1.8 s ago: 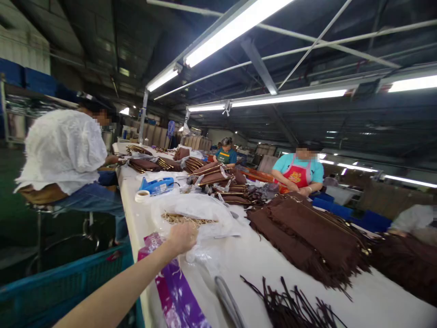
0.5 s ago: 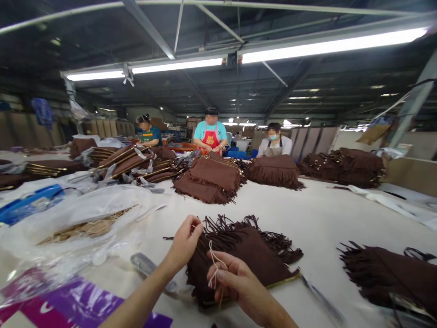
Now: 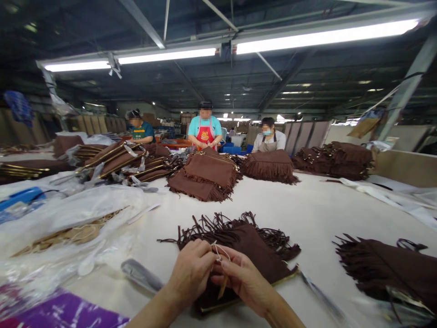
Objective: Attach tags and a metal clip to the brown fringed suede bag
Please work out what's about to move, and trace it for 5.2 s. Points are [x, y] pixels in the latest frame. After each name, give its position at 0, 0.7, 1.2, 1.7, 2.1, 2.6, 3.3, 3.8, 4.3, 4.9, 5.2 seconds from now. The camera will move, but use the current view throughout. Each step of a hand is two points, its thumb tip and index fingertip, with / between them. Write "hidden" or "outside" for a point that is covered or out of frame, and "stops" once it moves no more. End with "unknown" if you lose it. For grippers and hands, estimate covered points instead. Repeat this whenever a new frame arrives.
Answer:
kraft paper hang tag: [223, 287] [258, 284] [257, 285] [253, 285] [254, 301] [254, 301] [249, 303] [248, 302] [247, 310] [249, 303] hidden
white tag string: [218, 253] [213, 262] [208, 262] [205, 265] [201, 283] [196, 290] [190, 290] [185, 296] [180, 311] [185, 304] [189, 288]
left hand: [214, 258]/[217, 266] [213, 258]/[209, 267] [210, 252]/[208, 271] [206, 270]/[201, 269] [199, 291]/[193, 294] [178, 303]/[181, 307] [177, 301]/[180, 302] [176, 305]/[181, 300] [170, 317]/[180, 315] [174, 295]/[177, 298] [188, 273]/[190, 276]
right hand: [221, 263]/[212, 251] [211, 265]/[207, 248] [211, 261]/[210, 272] [209, 266]/[206, 271] [206, 278]/[207, 288] [204, 286]/[203, 294] [200, 288]/[197, 297] [192, 294]/[191, 302] [190, 316]/[193, 327] [196, 305]/[187, 296] [192, 282]/[191, 289]

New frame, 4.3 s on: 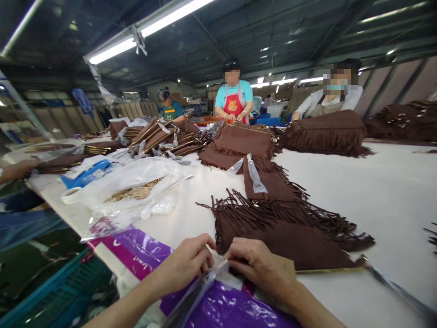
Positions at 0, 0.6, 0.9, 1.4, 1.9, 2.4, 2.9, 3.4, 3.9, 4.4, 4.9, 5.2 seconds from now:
brown fringed suede bag: [287, 242] [287, 242] [287, 242] [287, 242] [287, 242] [287, 242] [287, 242] [287, 242] [282, 239] [238, 215] stops
kraft paper hang tag: [284, 269] [287, 264] hidden hidden hidden [238, 256] [233, 237] [231, 229] [182, 210] [188, 243] stops
white tag string: [217, 255] [222, 251] [225, 240] [230, 242] [228, 242] [218, 239] [225, 230] [234, 234] hidden hidden hidden hidden
left hand: [210, 257]/[218, 258] [211, 243]/[214, 246] [223, 228]/[225, 231] [228, 240]/[225, 244] [226, 238]/[222, 246] [217, 224]/[212, 232] [219, 238]/[225, 241] [222, 243]/[229, 245] [182, 215]/[181, 209] [156, 221]/[159, 205] [161, 223]/[162, 207] [161, 222]/[161, 207]
right hand: [226, 261]/[229, 269] [231, 253]/[223, 246] [227, 236]/[226, 241] [232, 232]/[232, 238] [231, 234]/[231, 235] [248, 269]/[237, 250] [244, 234]/[240, 241] [250, 229]/[250, 235] [250, 265]/[242, 257] [208, 219]/[208, 225] [182, 205]/[181, 211] [209, 201]/[209, 206]

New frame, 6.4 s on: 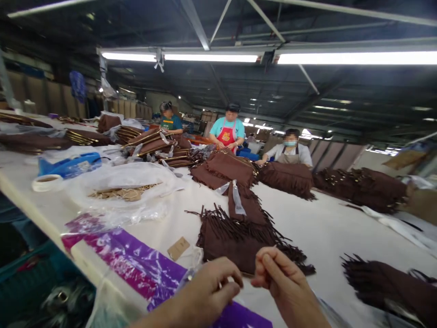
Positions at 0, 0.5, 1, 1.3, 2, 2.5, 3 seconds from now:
brown fringed suede bag: [244, 248] [254, 249] [249, 242] [246, 237] [242, 237] stops
left hand: [236, 286]/[240, 291] [223, 237]/[221, 244] [217, 221]/[214, 229] [214, 220]/[213, 227] [213, 220]/[212, 226] [213, 221]/[212, 227] [211, 223]/[212, 224]
right hand: [261, 255]/[254, 259] [276, 276]/[273, 286] [231, 243]/[233, 253] [233, 237]/[234, 248] [234, 239]/[232, 245] [223, 237]/[223, 240] [221, 239]/[218, 237]

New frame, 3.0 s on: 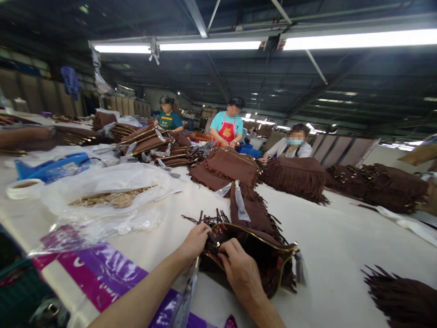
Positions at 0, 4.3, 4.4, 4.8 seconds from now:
brown fringed suede bag: [249, 255] hidden [247, 262] [264, 273]
coiled plastic-wrapped strap with metal clip: hidden [143, 279] [155, 277] [180, 263]
left hand: [210, 234]/[212, 236] [118, 308]/[111, 325] [147, 286]/[134, 301] [174, 266]/[180, 261]

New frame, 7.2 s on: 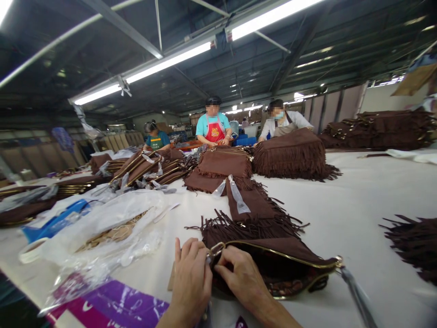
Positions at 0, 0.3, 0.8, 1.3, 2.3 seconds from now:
coiled plastic-wrapped strap with metal clip: [209, 266] [208, 266] [205, 271] [202, 274] [196, 285]
left hand: [204, 264]/[213, 260] [207, 259]/[216, 262] [203, 266]/[207, 273] [202, 266]/[209, 263] [199, 249]/[200, 254]
right hand: [222, 268]/[223, 275] [222, 272]/[222, 278] [220, 274]/[221, 280] [220, 276]/[221, 282] [224, 270]/[219, 276]

